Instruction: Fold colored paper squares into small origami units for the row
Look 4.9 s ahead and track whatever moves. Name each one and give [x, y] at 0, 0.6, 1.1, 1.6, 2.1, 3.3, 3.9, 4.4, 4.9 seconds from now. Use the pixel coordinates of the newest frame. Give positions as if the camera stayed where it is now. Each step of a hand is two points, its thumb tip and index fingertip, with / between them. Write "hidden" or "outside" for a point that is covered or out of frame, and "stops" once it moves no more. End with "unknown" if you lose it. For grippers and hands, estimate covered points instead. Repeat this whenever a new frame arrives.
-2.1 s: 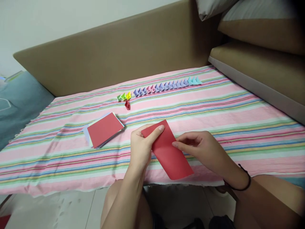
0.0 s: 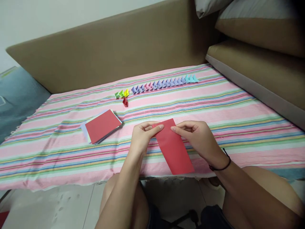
left hand: [165, 125]/[161, 124] [160, 126]/[158, 123] [158, 134]/[160, 127] [151, 134]/[156, 132] [153, 142]/[162, 135] [157, 136]/[160, 136] [159, 135]/[164, 137] [159, 134]/[165, 135] [160, 143]/[166, 136]
right hand: [173, 128]/[172, 132] [173, 128]/[173, 131] [170, 134]/[172, 139] [169, 135]/[171, 138] stops

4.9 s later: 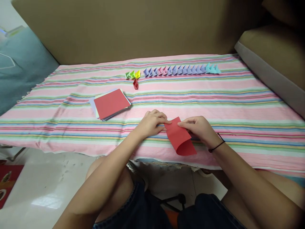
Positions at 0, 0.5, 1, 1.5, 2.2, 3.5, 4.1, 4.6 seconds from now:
red paper sheet: [180, 136] [179, 136] [179, 137] [178, 137] [183, 132] [181, 118] [181, 116] [183, 114]
left hand: [166, 129]/[173, 124] [169, 132]/[174, 123] [168, 133]/[174, 123] [162, 121]/[167, 119] [177, 120]/[173, 126] [178, 119]/[175, 122] [179, 120]/[173, 126] [182, 126]/[173, 129]
right hand: [177, 124]/[179, 128] [177, 124]/[178, 127] [177, 124]/[179, 127] [177, 124]/[179, 128] [190, 115]/[189, 119] [191, 117]/[188, 121] [192, 116]/[189, 119] [195, 113]/[193, 116]

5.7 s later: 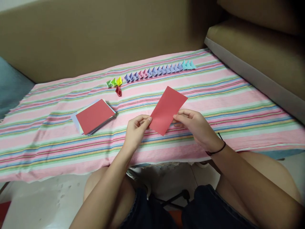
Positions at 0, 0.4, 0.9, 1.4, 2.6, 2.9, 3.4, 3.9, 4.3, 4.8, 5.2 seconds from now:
red paper sheet: [167, 111] [170, 133] [166, 139] [174, 133] [165, 127] [158, 128] [157, 131] [166, 133] [162, 130] [165, 125] [170, 132]
left hand: [154, 118]/[154, 121] [156, 126]/[158, 131] [161, 130]/[165, 132] [144, 117]/[148, 118] [152, 117]/[152, 114] [156, 122]/[150, 116] [158, 125]/[154, 117] [160, 129]/[157, 120] [154, 123]/[155, 124] [156, 121]/[156, 123] [162, 124]/[166, 125]
right hand: [174, 115]/[173, 114] [173, 123]/[171, 126] [168, 129]/[166, 133] [176, 123]/[178, 128] [171, 121]/[172, 122] [165, 124]/[166, 124] [164, 126]/[163, 125] [168, 123]/[167, 126] [177, 121]/[176, 125] [174, 117]/[172, 119] [173, 122]/[169, 125]

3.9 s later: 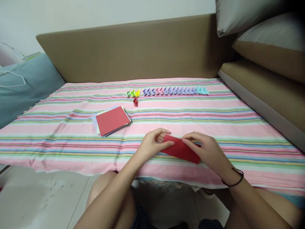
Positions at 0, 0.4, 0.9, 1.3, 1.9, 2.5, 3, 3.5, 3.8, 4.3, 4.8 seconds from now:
red paper sheet: [180, 149] [176, 145] [180, 141] [186, 149] [194, 138] [182, 129] [184, 134] [181, 132] [186, 134] [186, 136] [181, 130]
left hand: [175, 144]/[172, 134] [170, 136]/[170, 138] [173, 135]/[172, 137] [179, 140]/[182, 141] [188, 148]/[186, 126] [187, 141]/[178, 124] [192, 147]/[183, 129] [168, 127]/[174, 127] [174, 129]/[178, 128] [179, 133]/[176, 123] [180, 138]/[182, 128]
right hand: [184, 139]/[181, 142] [192, 139]/[191, 143] [190, 135]/[187, 137] [190, 140]/[186, 141] [202, 128]/[197, 126] [190, 134]/[183, 131] [187, 133]/[187, 138] [197, 127]/[198, 134] [201, 124]/[199, 129] [196, 128]/[189, 122] [192, 133]/[203, 115]

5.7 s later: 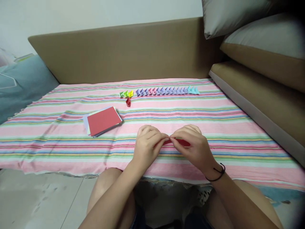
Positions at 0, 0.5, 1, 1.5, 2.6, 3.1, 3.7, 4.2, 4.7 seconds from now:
red paper sheet: [173, 141] [168, 138] [171, 141] [172, 130] [173, 126] [159, 124] [165, 130] [165, 130] [169, 136]
left hand: [168, 138]/[169, 139] [161, 133]/[164, 134] [165, 135]/[168, 137] [144, 124]/[147, 122] [165, 130]/[159, 128] [154, 125]/[153, 125] [168, 135]/[165, 125] [159, 128]/[158, 125] [171, 133]/[171, 127]
right hand: [173, 138]/[171, 141] [182, 133]/[180, 129] [175, 135]/[173, 139] [186, 129]/[184, 132] [184, 125]/[182, 126] [177, 129]/[171, 124] [165, 141]/[163, 123] [173, 129]/[165, 128] [168, 139]/[174, 143]

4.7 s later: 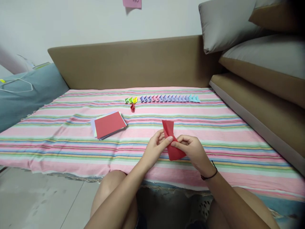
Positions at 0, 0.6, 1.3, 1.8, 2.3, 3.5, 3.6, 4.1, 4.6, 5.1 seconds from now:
red paper sheet: [172, 141] [168, 136] [172, 131] [172, 125] [157, 131] [162, 137] stops
left hand: [174, 137]/[173, 132] [157, 129]/[162, 130] [161, 131]/[161, 132] [157, 129]/[157, 133] [159, 132]/[154, 124] [169, 136]/[165, 135] [169, 136]/[165, 135] [169, 136]/[164, 135] [168, 136]/[164, 136] [170, 138]/[165, 139]
right hand: [171, 143]/[177, 147] [182, 132]/[183, 133] [188, 130]/[187, 132] [190, 130]/[190, 135] [173, 146]/[175, 138] [175, 142]/[175, 142] stops

